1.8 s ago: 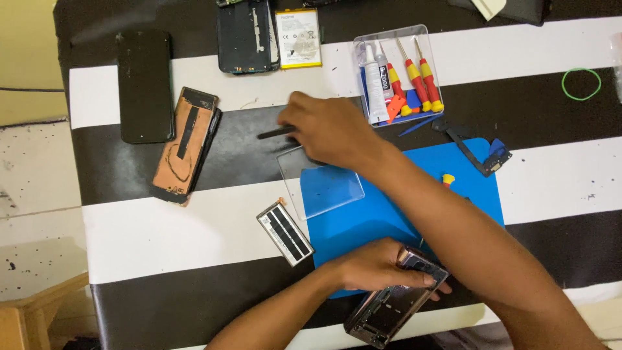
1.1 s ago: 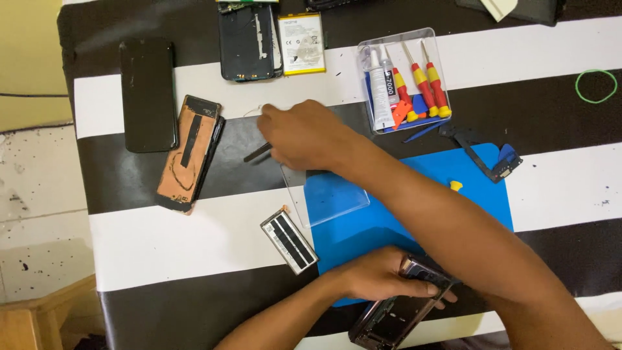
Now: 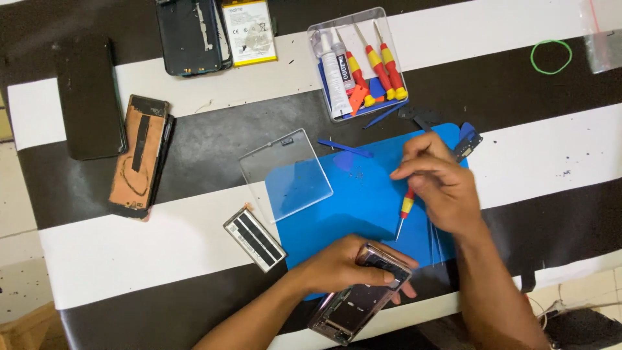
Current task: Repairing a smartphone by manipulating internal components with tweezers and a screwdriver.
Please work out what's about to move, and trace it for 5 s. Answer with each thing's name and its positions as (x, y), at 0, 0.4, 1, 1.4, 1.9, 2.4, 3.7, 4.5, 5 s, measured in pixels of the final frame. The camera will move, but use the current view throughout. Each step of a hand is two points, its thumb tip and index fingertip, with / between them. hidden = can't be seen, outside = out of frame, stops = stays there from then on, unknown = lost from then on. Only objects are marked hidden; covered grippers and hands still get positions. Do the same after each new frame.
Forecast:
opened pink smartphone chassis: (360, 295) (339, 271) (346, 266) (349, 270) (350, 268) stops
silver metal tweezers: (381, 174) (411, 178) (404, 173) (399, 168) (393, 170) (420, 155) (389, 166) (397, 164) (405, 175)
left hand: (395, 277)/(416, 262) (355, 247)/(380, 224) (342, 250)/(384, 214) (353, 251)/(388, 220) (354, 250)/(388, 222) (352, 250)/(386, 219) (353, 249)/(389, 219) (353, 249)/(387, 216) (352, 242)/(371, 210)
right hand: (413, 178)/(393, 175) (384, 184)/(385, 180) (377, 185)/(391, 193) (372, 176)/(375, 177) (375, 182)/(382, 184) (392, 164)/(394, 160) (369, 175)/(383, 185) (373, 173)/(375, 175) (377, 192)/(383, 188)

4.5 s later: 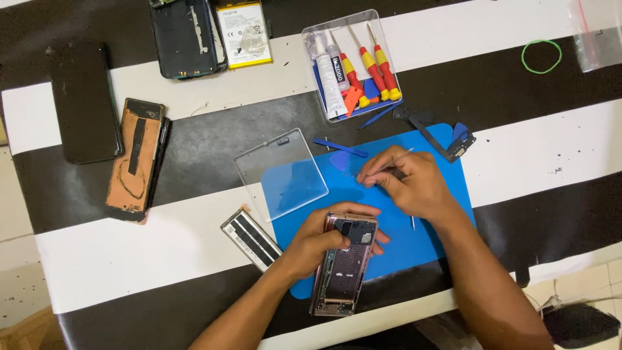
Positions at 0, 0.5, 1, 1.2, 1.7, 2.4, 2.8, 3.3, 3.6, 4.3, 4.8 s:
silver metal tweezers: (390, 164) (398, 175) (381, 181) (382, 181) (380, 184) (384, 184) (385, 184) (398, 141) (377, 148) stops
red and yellow screwdriver: (404, 163) (404, 163) (404, 163) (404, 163) (404, 163) (404, 163) (404, 163) (404, 163) (404, 163) (421, 189) (389, 194)
left hand: (348, 248)/(381, 216) (347, 242)/(365, 210) (345, 243)/(355, 213) (345, 244)/(353, 213) (345, 239)/(353, 214) (339, 224)/(347, 215) (335, 217)/(346, 211) (336, 220)/(346, 215) (339, 220)/(348, 214) (342, 221)/(344, 212) (336, 229)/(348, 212)
right hand: (367, 174)/(369, 176) (371, 192)/(377, 188) (353, 198)/(361, 194) (354, 197)/(364, 193) (351, 196)/(361, 194) (351, 196)/(361, 194) (354, 199)/(365, 195) (391, 163)/(401, 156) (403, 192)/(414, 176) (424, 218)/(437, 150) (372, 206)/(429, 166)

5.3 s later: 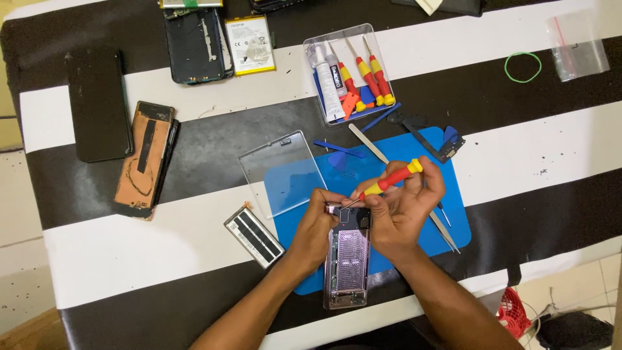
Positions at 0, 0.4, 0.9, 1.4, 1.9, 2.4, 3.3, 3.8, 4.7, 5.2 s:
red and yellow screwdriver: (385, 183) (387, 185) (382, 217) (381, 224) (397, 225) (414, 203) (407, 213) (399, 233) (408, 231) (417, 224)
left hand: (337, 222)/(349, 206) (337, 221)/(349, 207) (333, 219)/(339, 201) (339, 217)/(340, 203) (336, 226)/(344, 206) (341, 225)/(346, 204) (354, 215)/(343, 206) (345, 214)/(337, 206) (355, 216)/(342, 207) (351, 216)/(343, 206)
right hand: (372, 191)/(424, 157) (370, 191)/(424, 158) (360, 211)/(401, 191) (362, 217)/(385, 214) (359, 223)/(400, 217) (377, 207)/(415, 197) (354, 212)/(386, 198) (354, 210)/(372, 200) (351, 219)/(392, 208) (376, 201)/(391, 192)

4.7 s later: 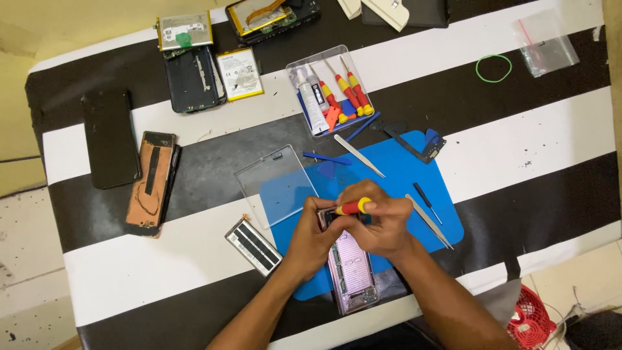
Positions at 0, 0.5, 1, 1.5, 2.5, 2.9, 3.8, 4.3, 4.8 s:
red and yellow screwdriver: (350, 208) (349, 198) (347, 204) (343, 201) (331, 232) (336, 227) (359, 227) (399, 208) (389, 201)
left hand: (344, 218)/(333, 211) (342, 219)/(334, 211) (341, 218)/(332, 212) (343, 221)/(335, 216) (338, 230)/(327, 220) (342, 235)/(342, 214) (346, 232)/(336, 219) (347, 230)/(340, 207) (316, 223)/(305, 182)
right hand: (337, 219)/(369, 204) (356, 200)/(368, 190) (336, 212)/(353, 197) (342, 205)/(359, 184) (332, 222)/(346, 213) (336, 221)/(351, 209) (352, 221)/(388, 209) (389, 224)/(405, 179) (350, 264)/(341, 245)

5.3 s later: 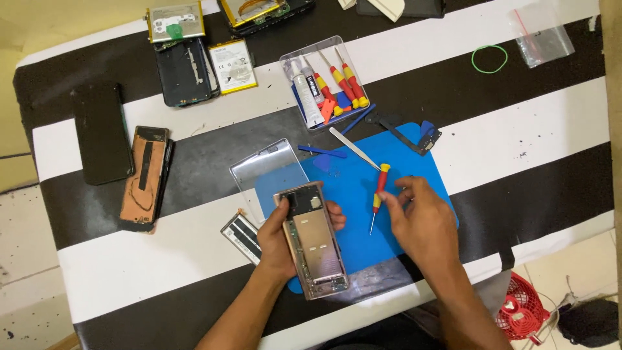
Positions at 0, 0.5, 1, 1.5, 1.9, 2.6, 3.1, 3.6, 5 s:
silver metal tweezers: (419, 213) (419, 213) (423, 203) (435, 199) (373, 147) (346, 148) (346, 157) (346, 160) (355, 173)
left hand: (280, 195)/(331, 197) (288, 199)/(333, 197) (298, 206)/(326, 190) (298, 208)/(324, 188) (287, 205)/(325, 196) stops
right hand: (384, 195)/(399, 187) (399, 209)/(413, 207) (433, 212)/(439, 214) (432, 229)/(430, 197) (363, 172)/(367, 167) (341, 172)/(345, 168) (339, 173)/(343, 171) (338, 176)/(353, 173) (353, 176)/(365, 181)

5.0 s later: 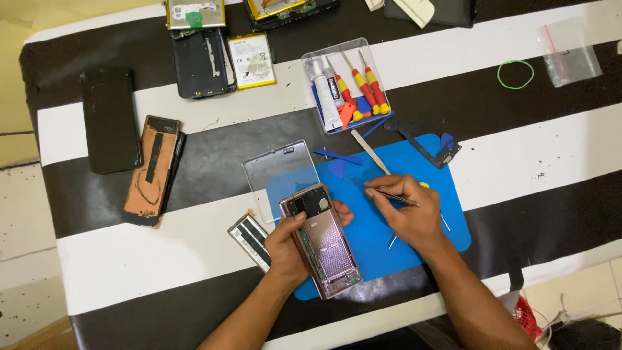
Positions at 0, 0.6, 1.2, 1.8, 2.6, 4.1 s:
opened pink smartphone chassis: (321, 241) (321, 242) (330, 242) (333, 246) stops
silver metal tweezers: (393, 195) (390, 195) (406, 209) (386, 231) (384, 226) (388, 211)
left hand: (303, 215)/(337, 200) (305, 214)/(341, 201) (327, 217)/(341, 194) (335, 219)/(335, 189) (335, 214)/(333, 200) (339, 215)/(335, 199)
right hand: (369, 186)/(382, 193) (368, 186)/(383, 194) (381, 202)/(396, 203) (367, 219)/(381, 222) (365, 222)/(381, 220) (361, 212)/(367, 205)

